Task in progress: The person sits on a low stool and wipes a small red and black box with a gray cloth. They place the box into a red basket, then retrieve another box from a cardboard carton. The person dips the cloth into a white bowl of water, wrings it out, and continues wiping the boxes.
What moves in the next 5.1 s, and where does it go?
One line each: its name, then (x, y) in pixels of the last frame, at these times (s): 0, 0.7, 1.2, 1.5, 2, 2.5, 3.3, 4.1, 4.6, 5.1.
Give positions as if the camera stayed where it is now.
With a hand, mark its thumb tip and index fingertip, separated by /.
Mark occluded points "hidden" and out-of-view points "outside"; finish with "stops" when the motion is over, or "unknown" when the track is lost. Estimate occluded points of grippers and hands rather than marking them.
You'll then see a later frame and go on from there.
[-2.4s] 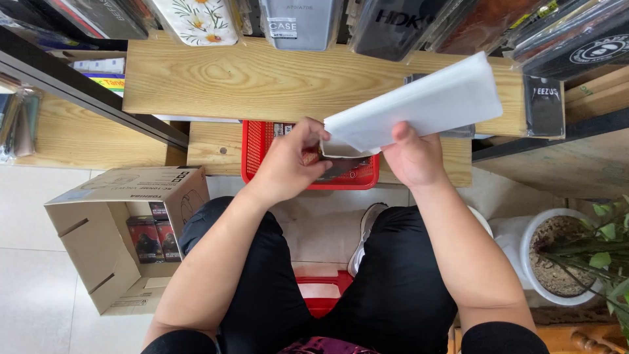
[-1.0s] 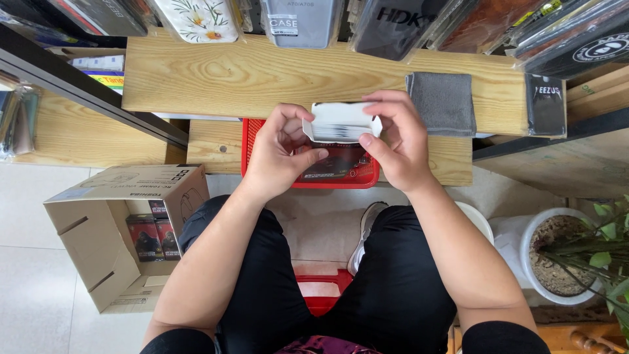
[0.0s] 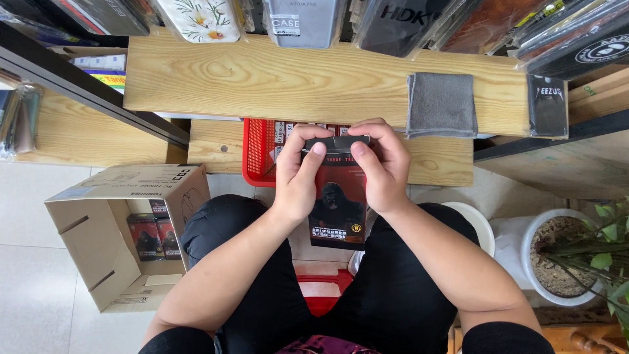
red and black box with dark gorilla picture: (338, 193) (332, 196) (336, 143) (316, 142) (305, 145) (295, 152) (311, 165) (309, 158) (332, 196) (307, 156)
gray cloth: (441, 104) (441, 104) (441, 104) (441, 104) (442, 106) (452, 122) (307, 190) (305, 192) (351, 148) (313, 190)
left hand: (316, 144)/(330, 135) (318, 136)/(329, 147) (349, 165)/(329, 102) (331, 147)/(287, 85) (302, 144)/(267, 86) (254, 118)/(269, 79) (281, 132)/(308, 99) (269, 127)/(294, 96) (319, 145)/(338, 127) (274, 117)/(321, 120)
right hand: (358, 141)/(353, 133) (347, 148)/(343, 148) (369, 114)/(362, 103) (455, 96)/(456, 111) (446, 117)/(447, 130) (508, 132)/(487, 95) (285, 251)/(292, 186) (297, 244)/(286, 199) (364, 173)/(355, 126) (300, 236)/(286, 192)

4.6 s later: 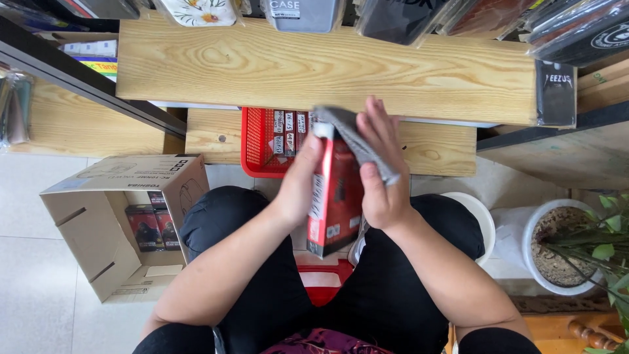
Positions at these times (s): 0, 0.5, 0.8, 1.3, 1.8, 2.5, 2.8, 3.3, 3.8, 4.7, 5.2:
red and black box with dark gorilla picture: (334, 189) (308, 148) (334, 198) (352, 186) (350, 182) (339, 174) (328, 161) (331, 169) (323, 161) (342, 205) (355, 209)
gray cloth: (356, 141) (316, 184) (363, 168) (381, 199) (377, 210) (389, 166) (383, 195) (388, 178) (391, 188) (372, 146) (374, 131)
left hand: (320, 136)/(340, 117) (273, 107)/(323, 109) (333, 179)/(354, 145) (362, 231)/(364, 148) (360, 227)/(364, 150) (376, 209)/(352, 166) (367, 190)/(342, 150) (376, 194)/(354, 157) (335, 149)/(322, 127) (339, 164)/(358, 134) (364, 157)/(358, 142)
right hand: (367, 165)/(358, 116) (301, 230)/(286, 185) (377, 202)/(372, 140) (411, 242)/(365, 193) (404, 263)/(358, 217) (401, 189)/(380, 137) (396, 224)/(370, 174) (400, 192)/(378, 146) (425, 189)/(381, 145) (371, 163)/(375, 111) (399, 125)/(377, 121)

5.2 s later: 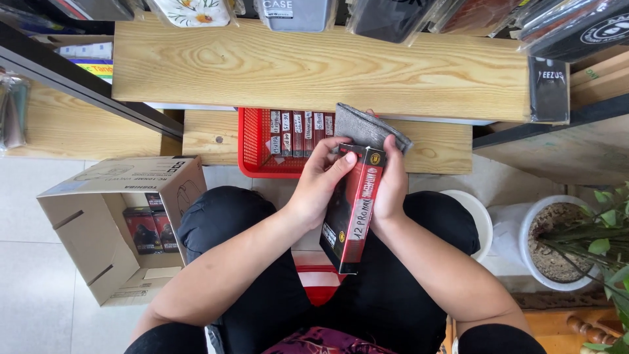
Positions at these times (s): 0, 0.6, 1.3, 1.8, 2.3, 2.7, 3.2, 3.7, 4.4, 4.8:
red and black box with dark gorilla picture: (352, 207) (290, 148) (299, 144) (310, 168) (300, 154) (323, 206) (288, 154) (323, 217) (302, 155) (304, 157)
gray cloth: (369, 130) (339, 193) (364, 174) (313, 179) (299, 198) (332, 147) (296, 200) (327, 161) (296, 192) (299, 189)
left hand: (360, 156)/(354, 141) (236, 103)/(244, 96) (272, 132)/(261, 80) (266, 118)/(317, 119) (243, 104)/(292, 97) (313, 128)/(344, 142) (232, 102)/(277, 86) (314, 138)/(354, 136) (253, 108)/(296, 97) (259, 109)/(303, 100)
right hand: (394, 123)/(372, 120) (353, 160)/(347, 148) (399, 157)/(394, 147) (293, 225)/(280, 185) (279, 250)/(258, 217) (330, 169)/(325, 120) (302, 261)/(275, 217) (318, 200)/(320, 140) (282, 256)/(260, 213) (285, 247)/(265, 206)

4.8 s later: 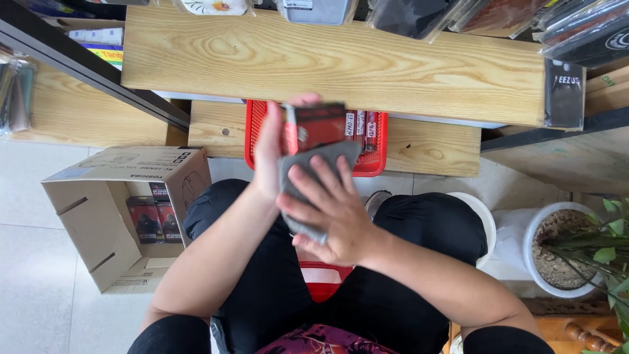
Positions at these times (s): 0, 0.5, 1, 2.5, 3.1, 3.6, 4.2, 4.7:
red and black box with dark gorilla picture: (316, 152) (342, 210) (332, 193) (318, 166) (291, 146) (302, 157) (120, 193) (119, 204)
gray cloth: (314, 185) (365, 133) (362, 164) (447, 86) (450, 87) (446, 94) stops
left hand: (274, 101)/(318, 94) (344, 151)/(372, 145) (350, 202)/(349, 116) (280, 121)/(312, 105) (229, 94)/(271, 80) (300, 121)/(301, 83) (152, 217)/(121, 212) (121, 225)/(113, 218)
right hand: (293, 243)/(275, 201) (384, 137)/(360, 97) (383, 220)/(347, 163) (492, 84)/(466, 66) (434, 85)/(444, 77) (325, 138)/(321, 112) (295, 213)/(283, 180) (318, 224)/(308, 210)

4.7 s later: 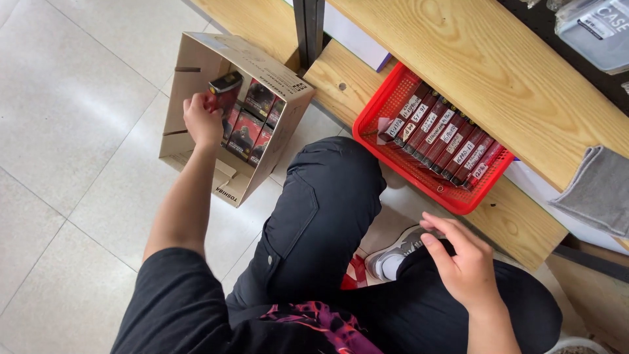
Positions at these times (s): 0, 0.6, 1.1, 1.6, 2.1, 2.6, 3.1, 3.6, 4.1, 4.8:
red and black box with dark gorilla picture: (224, 93) (229, 86) (232, 89) (229, 93) (233, 92) (237, 89) (243, 86) stops
open cardboard carton: (233, 116) (233, 116) (233, 116) (233, 116) (233, 116) (233, 116) (240, 109) (234, 116) (250, 112) (250, 112)
left hand: (213, 112)/(211, 102) (223, 84)/(222, 75) (229, 101)/(227, 78) (228, 107)/(222, 87) (248, 82)/(245, 61) (242, 71)/(235, 54) (269, 158)/(270, 140) (272, 157)/(274, 136) (336, 122)/(330, 116) (413, 121)/(393, 112)
right hand: (426, 236)/(424, 217) (410, 230)/(409, 208) (404, 230)/(403, 208) (401, 230)/(400, 204) (400, 227)/(399, 203) (401, 226)/(402, 202) (406, 233)/(405, 205) (425, 243)/(423, 215) (488, 209)/(482, 206) (527, 156)/(518, 157)

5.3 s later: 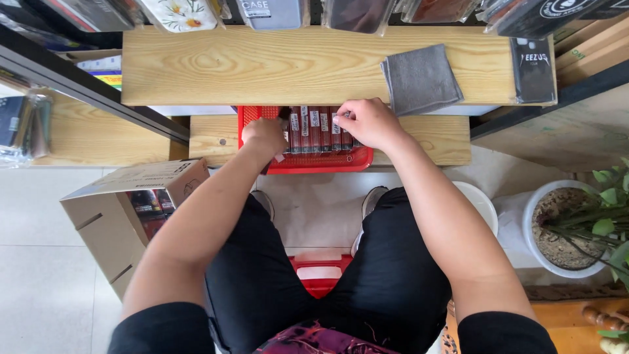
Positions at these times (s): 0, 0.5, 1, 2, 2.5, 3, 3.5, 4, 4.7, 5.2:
gray cloth: (422, 80) (422, 80) (422, 80) (415, 82) (414, 82) (355, 104) (336, 99) (335, 116) (492, 220) (445, 225)
red and black box with roaring red ape picture: (277, 133) (317, 80) (312, 74) (264, 82) (274, 89) (279, 90) (258, 79) (258, 79) (280, 71) (282, 84)
left hand: (280, 148)/(271, 142) (306, 124)/(309, 100) (306, 111)/(302, 70) (239, 86)/(271, 66) (257, 83)/(281, 77) (284, 81)/(281, 87) (344, 129)/(330, 98) (319, 111)/(320, 114) (278, 118)/(281, 76) (281, 111)/(277, 73)
right hand: (338, 118)/(337, 117) (375, 59)/(361, 68) (307, 122)/(308, 99) (423, 67)/(439, 58) (419, 80)/(430, 74) (350, 95)/(357, 73) (328, 92)/(334, 76) (357, 89)/(356, 82) (512, 204)/(507, 201) (477, 250)/(482, 250)

